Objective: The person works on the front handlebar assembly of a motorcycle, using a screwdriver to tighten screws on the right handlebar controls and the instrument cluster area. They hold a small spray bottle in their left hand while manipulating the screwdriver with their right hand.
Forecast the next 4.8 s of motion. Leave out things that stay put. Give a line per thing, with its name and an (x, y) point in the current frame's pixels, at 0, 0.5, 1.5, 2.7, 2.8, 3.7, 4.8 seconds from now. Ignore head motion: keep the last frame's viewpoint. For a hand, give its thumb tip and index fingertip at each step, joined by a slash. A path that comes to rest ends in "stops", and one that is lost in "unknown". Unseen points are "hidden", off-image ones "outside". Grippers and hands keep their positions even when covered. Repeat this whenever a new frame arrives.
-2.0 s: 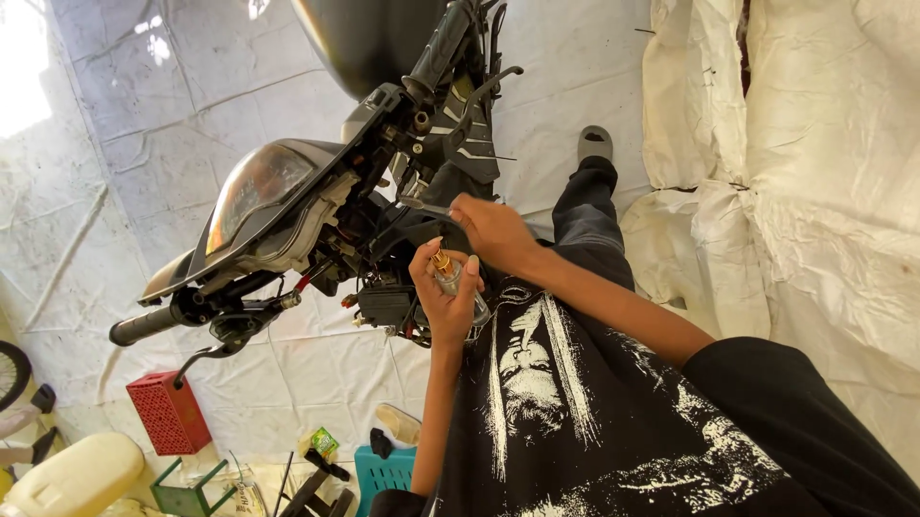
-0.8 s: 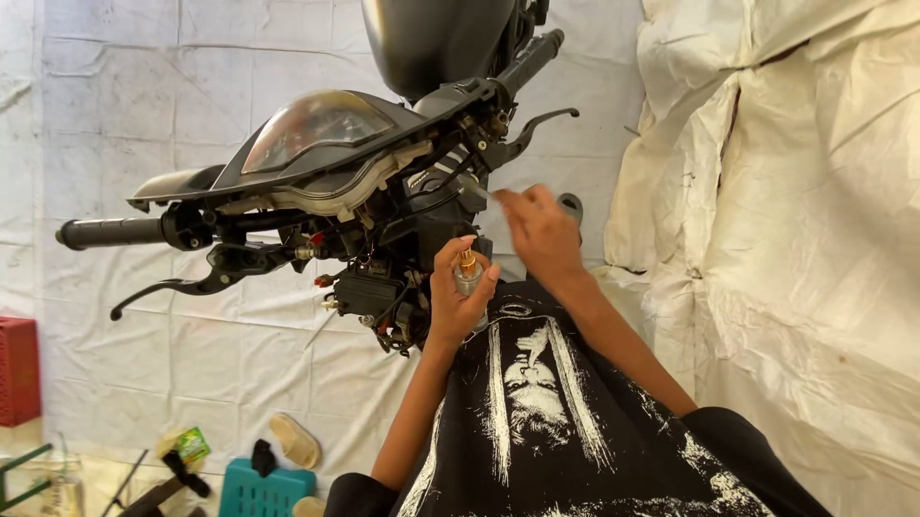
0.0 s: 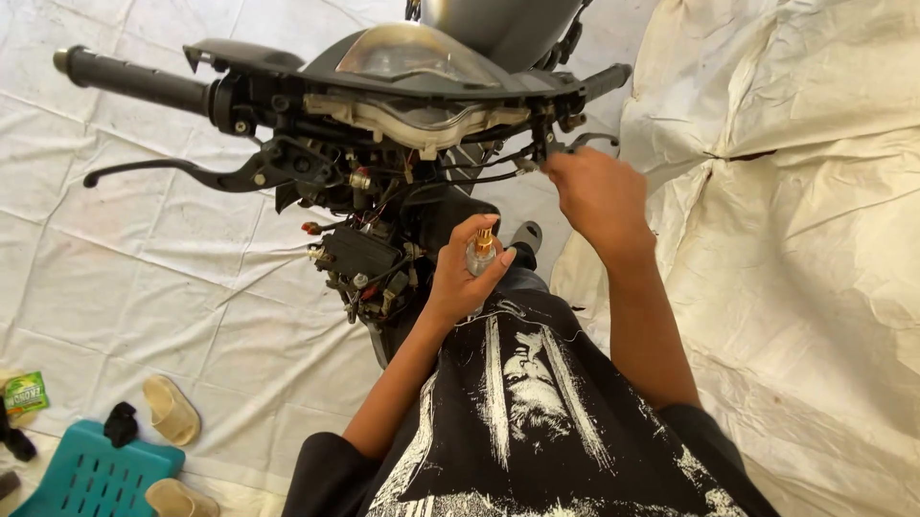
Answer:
small clear spray bottle with gold nozzle: (482, 254) (460, 258) (469, 261) (479, 260) (483, 261) (475, 256) (483, 255)
thin gray screwdriver-like tool: (546, 155) (549, 157) (538, 159) (526, 171) (532, 178) (533, 169) (538, 172)
left hand: (508, 253)/(491, 218) (488, 254)/(471, 222) (497, 256)/(480, 223) (504, 257)/(491, 224) (508, 258)/(495, 225) (501, 254)/(485, 221) (508, 251)/(495, 220)
right hand: (558, 173)/(556, 178) (569, 169)/(569, 186) (555, 172)/(558, 184) (549, 185)/(543, 192) (555, 202)/(548, 207) (549, 186)/(542, 189) (550, 185)/(548, 182)

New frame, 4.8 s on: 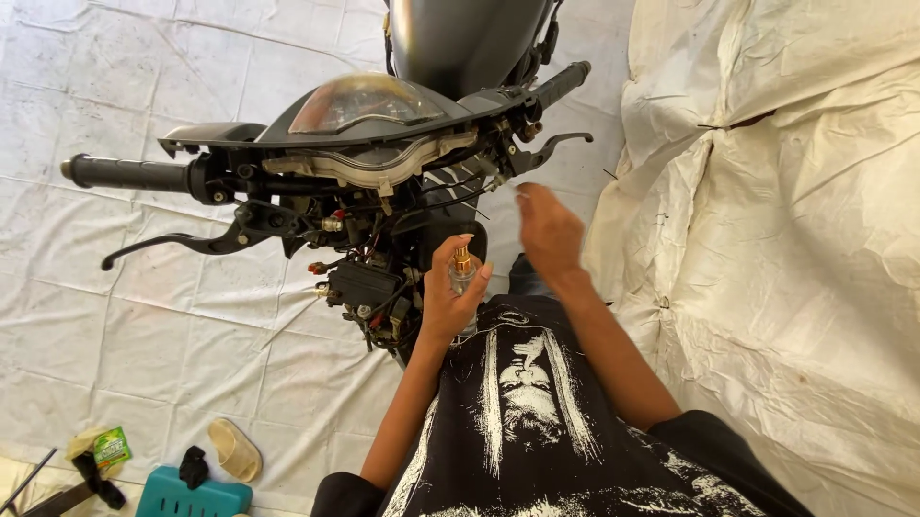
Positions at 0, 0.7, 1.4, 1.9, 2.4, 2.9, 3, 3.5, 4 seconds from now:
small clear spray bottle with gold nozzle: (461, 273) (488, 258) (473, 265) (478, 253) (461, 271) (464, 261) (468, 258) (504, 229) (524, 228)
thin gray screwdriver-like tool: (507, 184) (516, 178) (493, 197) (507, 162) (510, 153) (496, 158) (515, 148) (501, 148) (496, 159)
left hand: (485, 265)/(467, 238) (512, 252)/(499, 221) (497, 257)/(481, 225) (505, 246)/(487, 215) (487, 263)/(467, 232) (485, 247)/(460, 221) (488, 239)/(460, 217) (516, 209)/(482, 190) (525, 205)/(488, 194)
right hand: (521, 194)/(519, 191) (528, 191)/(525, 198) (504, 206)/(506, 215) (521, 173)/(520, 172) (518, 152)/(526, 158) (502, 158)/(514, 164) (531, 149)/(543, 156) (515, 146)/(534, 150) (517, 160)/(536, 161)

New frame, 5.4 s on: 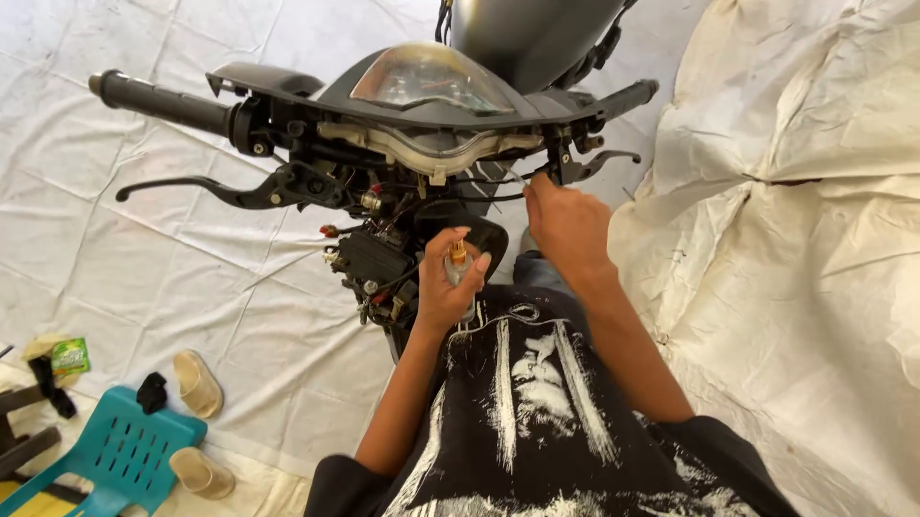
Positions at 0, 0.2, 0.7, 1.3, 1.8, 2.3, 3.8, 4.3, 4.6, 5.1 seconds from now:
small clear spray bottle with gold nozzle: (459, 269) (452, 281) (439, 283) (456, 273) (458, 279) (465, 283) (455, 277) (454, 279) (453, 280) (458, 286)
thin gray screwdriver-like tool: (529, 177) (537, 187) (548, 152) (552, 169) (560, 172) (553, 161) (560, 160) (566, 167) stops
left hand: (483, 258)/(466, 231) (479, 270)/(460, 243) (465, 267)/(445, 240) (482, 261)/(465, 232) (483, 269)/(470, 238) (493, 277)/(481, 244) (478, 267)/(463, 233) (479, 267)/(465, 233) (476, 271)/(460, 237) (484, 278)/(472, 245)
right hand: (534, 192)/(540, 195) (553, 196)/(569, 207) (548, 164)/(559, 169) (556, 176)/(565, 186) (573, 180)/(581, 191) (565, 165)/(571, 171) (572, 166)/(565, 185) (577, 174)/(577, 190) (578, 179)/(574, 188) (572, 180)/(565, 199)

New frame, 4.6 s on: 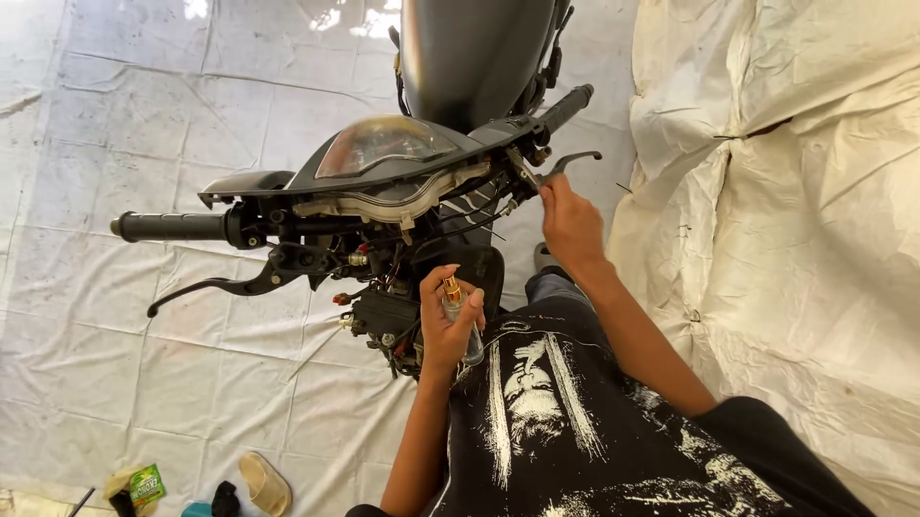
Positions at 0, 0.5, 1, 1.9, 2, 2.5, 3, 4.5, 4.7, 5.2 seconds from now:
small clear spray bottle with gold nozzle: (457, 309) (463, 313) (464, 311) (470, 314) (473, 313) (469, 312) (476, 303) (562, 244) (586, 243) (588, 233)
thin gray screwdriver-like tool: (535, 181) (531, 185) (529, 172) (526, 180) (527, 191) (531, 184) (541, 180) (554, 151) (564, 153) (537, 169)
left hand: (476, 294)/(453, 268) (486, 299)/(466, 272) (485, 296)/(464, 269) (489, 301)/(470, 273) (495, 301)/(475, 271) (488, 300)/(470, 272) (497, 292)/(479, 263) (567, 223)/(532, 206) (589, 221)/(551, 207) (589, 214)/(552, 198)
right hand: (546, 185)/(546, 194) (540, 188)/(541, 207) (538, 176)/(540, 193) (541, 187)/(526, 207) (542, 205)/(529, 225) (540, 197)/(527, 221) (554, 181)/(558, 200) (570, 149)/(567, 152) (584, 152)/(582, 156) (557, 169)/(553, 171)

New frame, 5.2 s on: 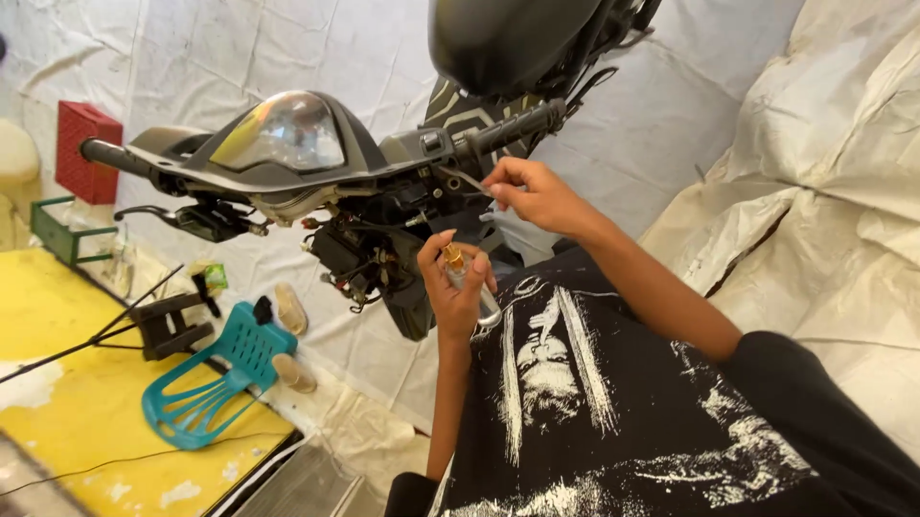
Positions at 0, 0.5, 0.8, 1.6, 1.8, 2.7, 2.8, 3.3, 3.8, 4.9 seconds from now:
small clear spray bottle with gold nozzle: (467, 280) (477, 283) (478, 285) (466, 282) (462, 275) (437, 284) (427, 288) (411, 281) (412, 281) (448, 238)
thin gray screwdriver-like tool: (474, 182) (468, 189) (466, 187) (480, 192) (491, 199) (480, 192) (476, 196) (474, 195) (478, 203) (489, 194)
left hand: (479, 260)/(448, 232) (484, 259)/(453, 233) (482, 261)/(451, 235) (480, 261)/(449, 238) (480, 258)/(452, 235) (465, 292)/(460, 258) (455, 296)/(449, 263) (435, 290)/(434, 258) (434, 288)/(430, 258) (479, 234)/(464, 205)
right hand: (497, 189)/(492, 190) (485, 197)/(475, 195) (483, 196)/(473, 195) (498, 207)/(482, 218) (504, 216)/(490, 228) (487, 193)/(489, 187) (489, 207)/(493, 203) (485, 211)/(485, 210) (489, 219)/(489, 219) (503, 196)/(506, 192)

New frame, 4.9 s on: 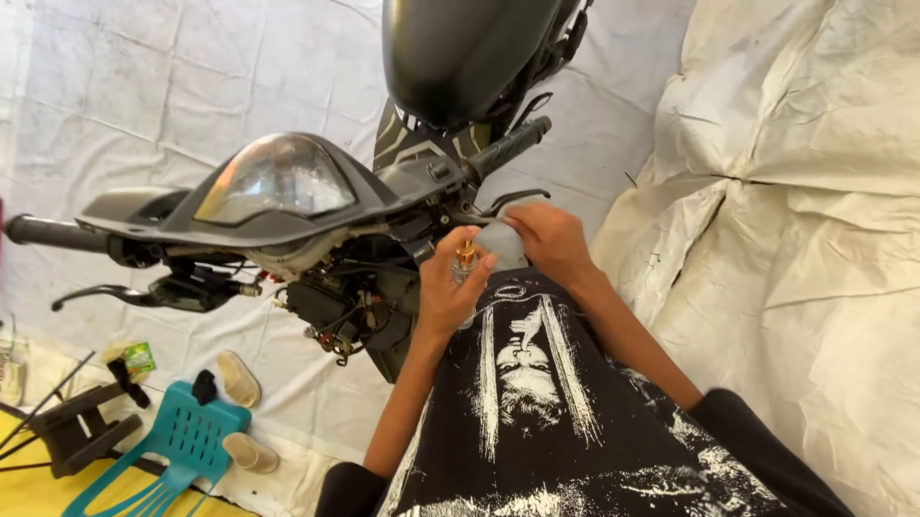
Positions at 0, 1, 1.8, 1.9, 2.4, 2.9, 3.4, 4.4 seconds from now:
small clear spray bottle with gold nozzle: (464, 266) (484, 262) (501, 276) (500, 281) (503, 281) (506, 290) (511, 290) (502, 296)
thin gray screwdriver-like tool: (489, 218) (488, 189) (474, 193) (475, 196) (470, 165) (475, 167) (481, 172) (485, 191)
left hand: (495, 257)/(477, 230) (509, 239)/(482, 223) (530, 255)/(496, 241) (526, 257)/(495, 244) (525, 257)/(495, 248) (526, 269)/(496, 259) (530, 269)/(503, 257) (519, 273)/(490, 264)
right hand: (504, 218)/(505, 215) (502, 207)/(497, 199) (518, 206)/(522, 206) (512, 199)/(519, 208) (504, 173)/(504, 173) (508, 175)/(516, 181) (516, 188)/(488, 176) (507, 187)/(507, 195)

